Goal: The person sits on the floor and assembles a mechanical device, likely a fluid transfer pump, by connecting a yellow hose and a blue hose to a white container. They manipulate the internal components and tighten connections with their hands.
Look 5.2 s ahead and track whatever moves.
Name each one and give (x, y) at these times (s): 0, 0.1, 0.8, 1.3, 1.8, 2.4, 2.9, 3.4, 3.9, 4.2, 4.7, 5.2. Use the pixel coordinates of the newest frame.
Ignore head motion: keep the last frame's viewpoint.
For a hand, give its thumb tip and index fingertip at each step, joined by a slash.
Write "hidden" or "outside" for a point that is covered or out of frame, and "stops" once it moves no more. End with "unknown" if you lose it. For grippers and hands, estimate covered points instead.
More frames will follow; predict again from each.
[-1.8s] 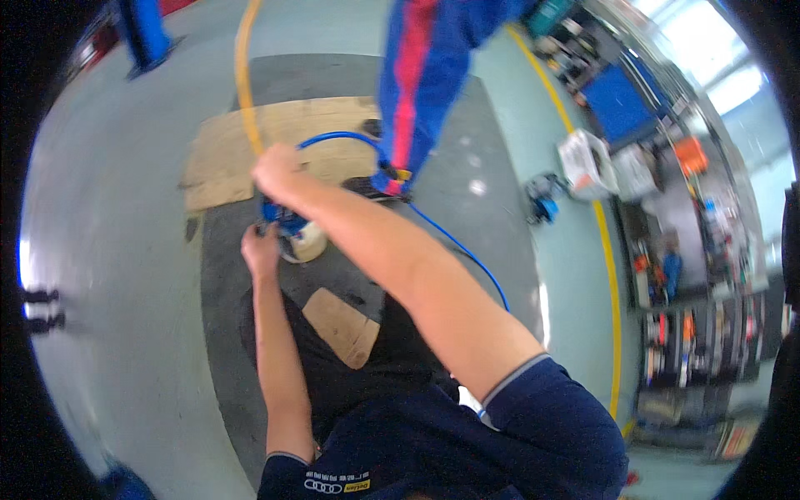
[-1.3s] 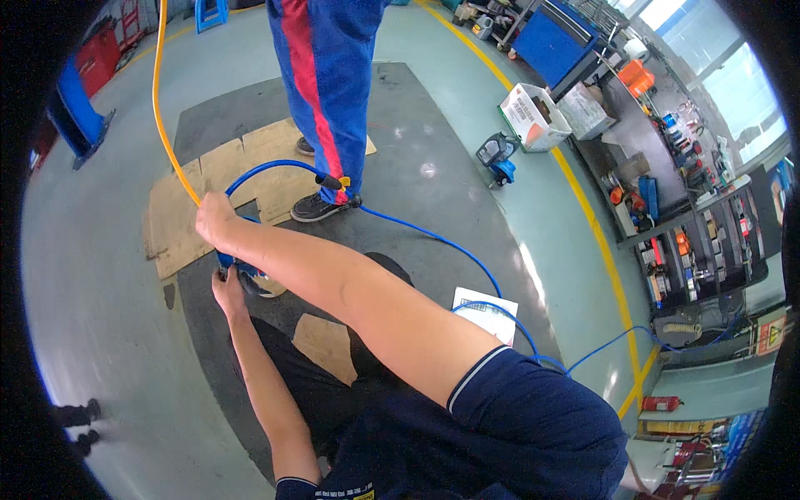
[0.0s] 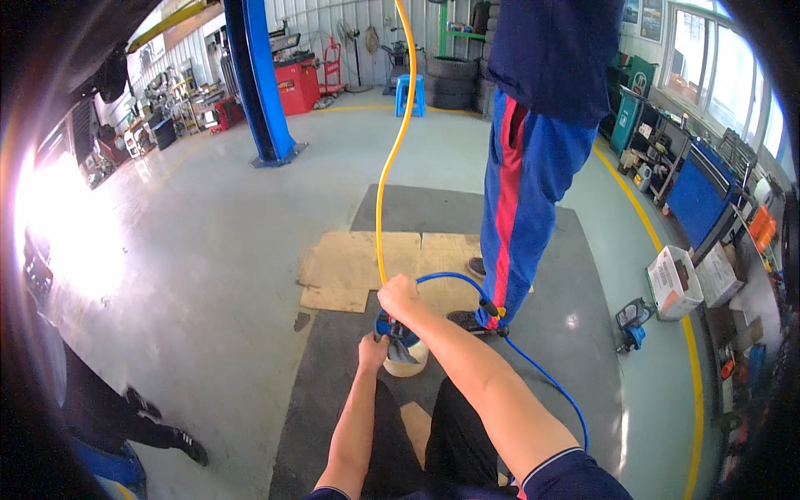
left hand: (390, 337)/(384, 340) (392, 335)/(385, 339) (389, 334)/(381, 338) (392, 332)/(384, 341) (392, 333)/(385, 341) (391, 334)/(381, 345) (390, 335)/(380, 344) (381, 331)/(378, 343) (393, 343)/(381, 346) (391, 344)/(380, 344) (382, 337)/(373, 339) (385, 327)/(383, 312)
right hand: (394, 299)/(395, 300) (397, 301)/(396, 300) (394, 301)/(392, 302) (400, 308)/(397, 302) (405, 310)/(401, 298) (404, 312)/(401, 304) (403, 309)/(401, 302) (405, 306)/(405, 305) (405, 309)/(402, 304) (405, 309)/(402, 302) (404, 313)/(403, 310) (398, 316)/(400, 310)

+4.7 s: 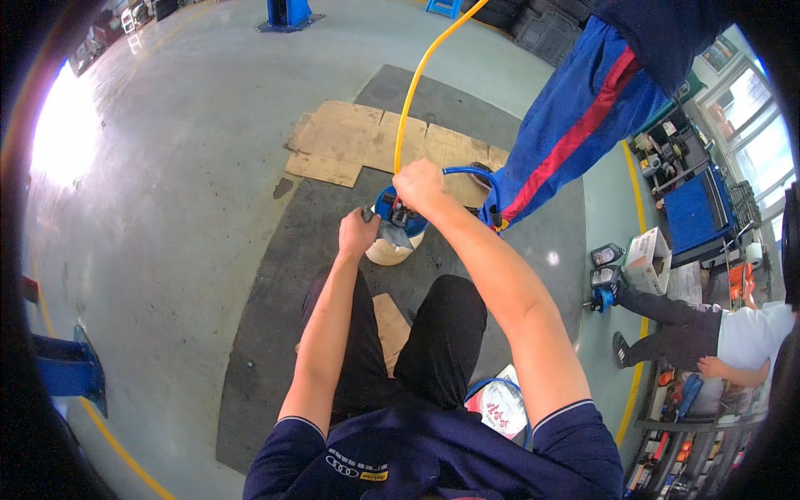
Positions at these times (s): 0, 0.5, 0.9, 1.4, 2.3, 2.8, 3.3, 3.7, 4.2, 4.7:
left hand: (379, 217)/(367, 217) (386, 206)/(386, 189) (394, 203)/(395, 193) (396, 200)/(395, 191) (381, 201)/(377, 190) (376, 199)/(371, 192) (378, 210)/(370, 195) (386, 208)/(377, 192) (382, 210)/(373, 196) (380, 211)/(366, 204)
right hand: (412, 194)/(411, 191) (405, 196)/(408, 190) (405, 196)/(409, 190) (407, 192)/(408, 185) (395, 182)/(397, 179) (389, 178)/(384, 177) (392, 176)/(391, 176) (409, 187)/(409, 178) (411, 194)/(410, 182) (406, 189)/(407, 179)

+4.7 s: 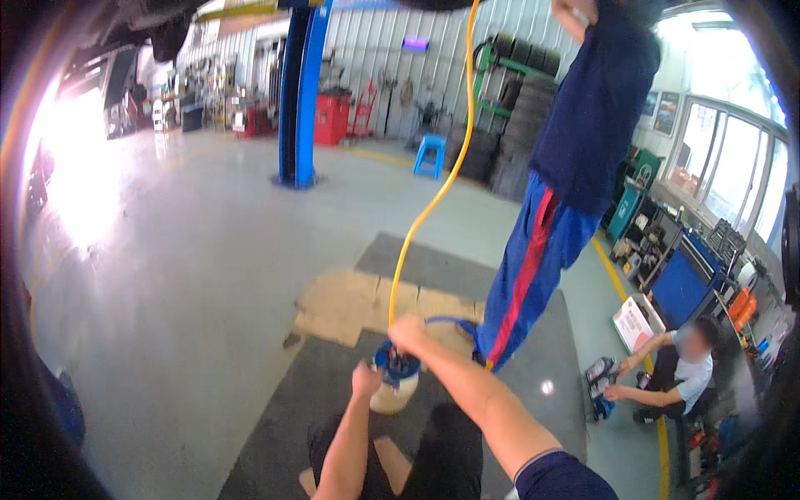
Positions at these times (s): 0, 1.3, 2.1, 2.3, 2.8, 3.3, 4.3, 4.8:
white pump container with blue lid: (395, 376) (407, 379) (388, 374) (381, 379) (378, 380) (386, 383) (408, 383) (400, 379)
left hand: (383, 367)/(371, 361) (416, 358)/(401, 355) (422, 355)/(412, 354) (428, 354)/(414, 352) (423, 353)/(412, 356) (420, 360)/(413, 364) (418, 357)/(408, 354) (394, 362)/(387, 353)
right hand: (404, 348)/(405, 340) (403, 346)/(403, 342) (409, 345)/(412, 342) (410, 343)/(417, 343) (408, 342)/(420, 340) (421, 357)/(423, 351) (415, 350)/(413, 343) (413, 352)/(408, 342)

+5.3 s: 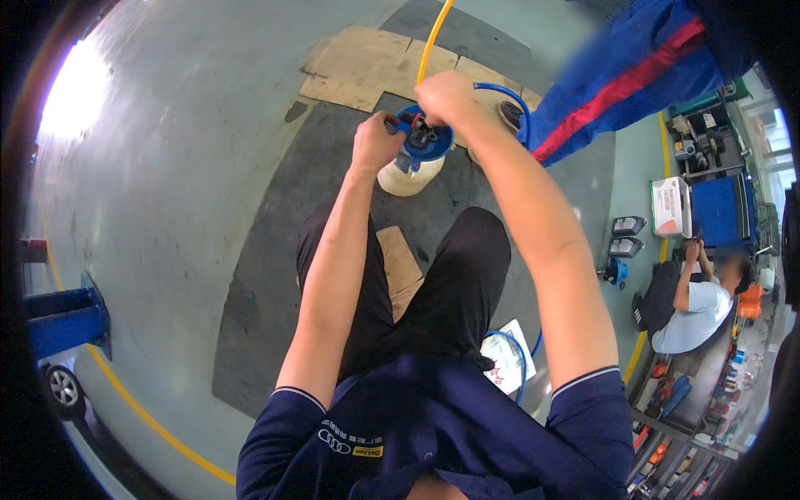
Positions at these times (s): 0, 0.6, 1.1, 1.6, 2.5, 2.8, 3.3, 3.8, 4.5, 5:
left hand: (399, 135)/(394, 123) (382, 131)/(372, 120) (408, 142)/(402, 131) (421, 148)/(407, 133) (428, 146)/(406, 141) stops

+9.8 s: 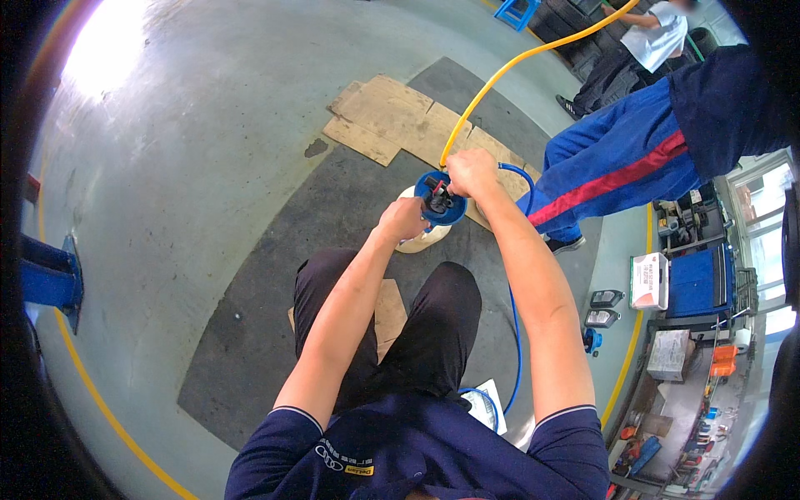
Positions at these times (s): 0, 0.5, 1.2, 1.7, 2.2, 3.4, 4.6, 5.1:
left hand: (427, 227)/(421, 213) (428, 229)/(422, 214) (423, 212)/(423, 197) (426, 199)/(420, 175) (419, 195)/(414, 175) (434, 219)/(416, 201) (450, 216)/(426, 209) (449, 214)/(424, 209)

